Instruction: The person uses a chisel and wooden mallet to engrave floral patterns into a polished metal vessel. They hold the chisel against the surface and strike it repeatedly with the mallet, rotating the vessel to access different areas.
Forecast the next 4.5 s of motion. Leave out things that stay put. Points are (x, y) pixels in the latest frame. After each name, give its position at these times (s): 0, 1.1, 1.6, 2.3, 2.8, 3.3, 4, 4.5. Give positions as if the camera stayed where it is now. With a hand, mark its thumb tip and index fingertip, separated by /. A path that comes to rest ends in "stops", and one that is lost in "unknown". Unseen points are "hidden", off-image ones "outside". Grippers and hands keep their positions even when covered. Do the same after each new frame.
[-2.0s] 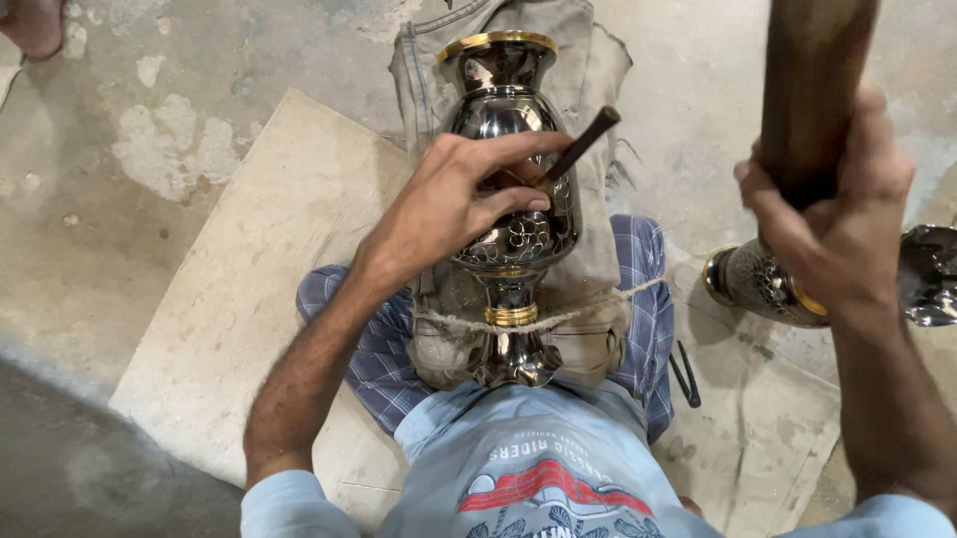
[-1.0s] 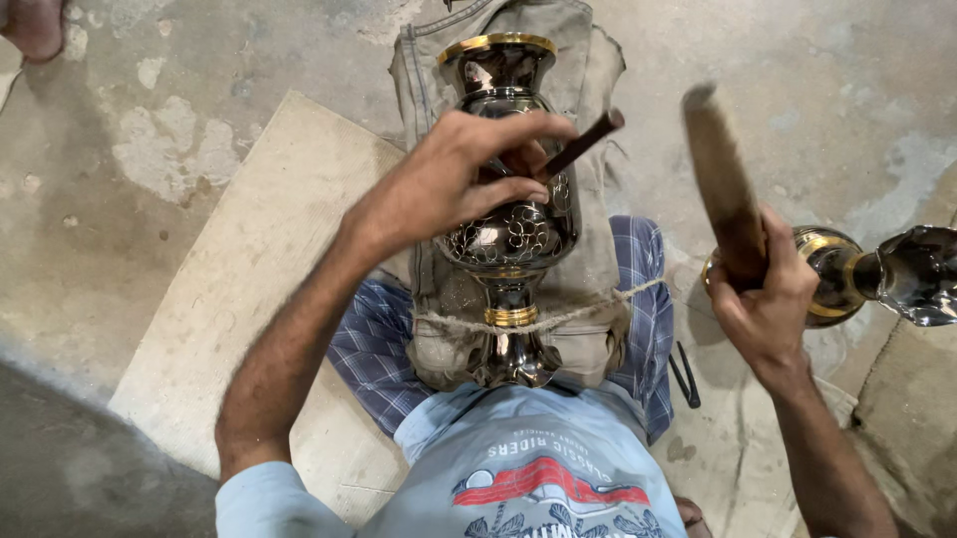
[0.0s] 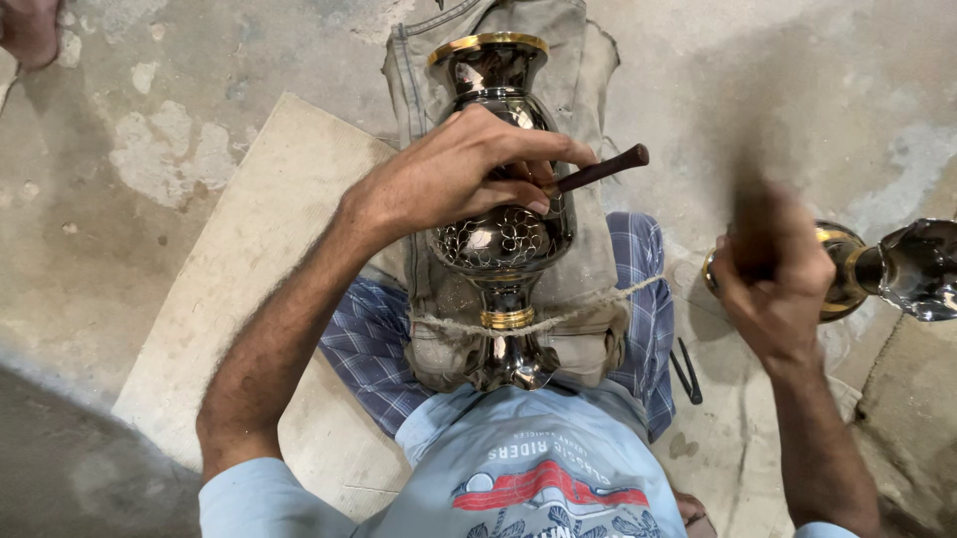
dark metal chisel: (597, 172) (569, 148) (548, 126) (472, 124) (449, 141) (483, 135) (527, 138) (565, 148)
flat wooden mallet stick: (757, 172) (708, 105) (688, 68) (580, 27) (506, 39) (564, 42) (682, 57) (718, 93)
left hand: (547, 206)/(590, 151) (534, 196)/(561, 137) (527, 187)/(535, 121) (504, 176)/(470, 122) (500, 184)/(454, 144) (514, 186)/(481, 131) (524, 196)/(520, 133) (539, 208)/(558, 140)
right hand: (734, 238)/(771, 189) (760, 182)/(779, 125) (768, 131)/(765, 55) (715, 30)/(726, 14) (635, 20)/(648, 14) (688, 55)/(675, 18) (765, 119)/(757, 35) (752, 175)/(772, 104)

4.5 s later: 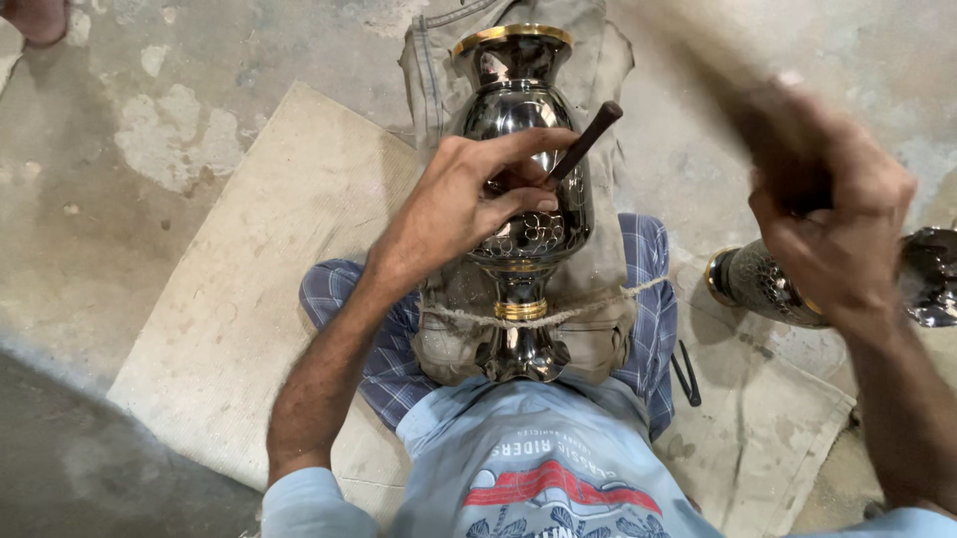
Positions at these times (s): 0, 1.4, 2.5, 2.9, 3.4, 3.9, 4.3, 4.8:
dark metal chisel: (582, 145) (580, 132) (576, 131) (565, 121) (549, 112) (505, 112) (476, 126) (466, 140)
flat wooden mallet stick: (733, 97) (673, 179) (807, 69) (704, 67) (690, 42) (640, 6) (580, 13) (541, 36)
left hand: (553, 203)/(575, 136) (545, 189)/(573, 122) (546, 188)/(568, 124) (543, 182)/(554, 117) (539, 176)/(538, 108) (522, 165)/(499, 107) (515, 171)/(476, 118) (515, 176)/(470, 141)
right hand: (762, 179)/(786, 109) (729, 241)/(725, 174) (772, 158)/(786, 100) (787, 132)/(786, 53) (782, 99)/(757, 12) (768, 49)/outside (729, 15)/(748, 18) (694, 10)/outside

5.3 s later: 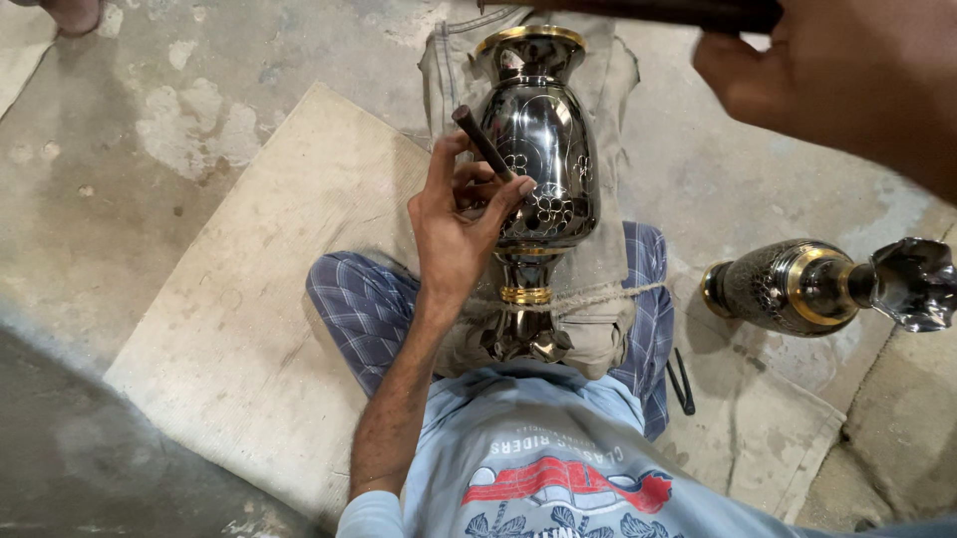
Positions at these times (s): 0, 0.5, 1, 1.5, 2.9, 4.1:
dark metal chisel: (484, 145) (505, 139) (556, 142) (596, 160) (550, 125) (530, 129)
flat wooden mallet stick: (650, 9) (703, 29) (742, 63) (751, 139) (677, 161) (638, 43)
left hand: (526, 181)/(487, 140) (530, 179)/(504, 128) (544, 194)/(547, 138) (555, 203)/(584, 152) (534, 179)/(543, 116) (529, 184)/(518, 124)
right hand: (716, 48)/(718, 32) (730, 81)/(726, 24) (765, 120)/(747, 20) (762, 195)/(785, 125) (746, 218)/(733, 155) (750, 92)/(720, 18)

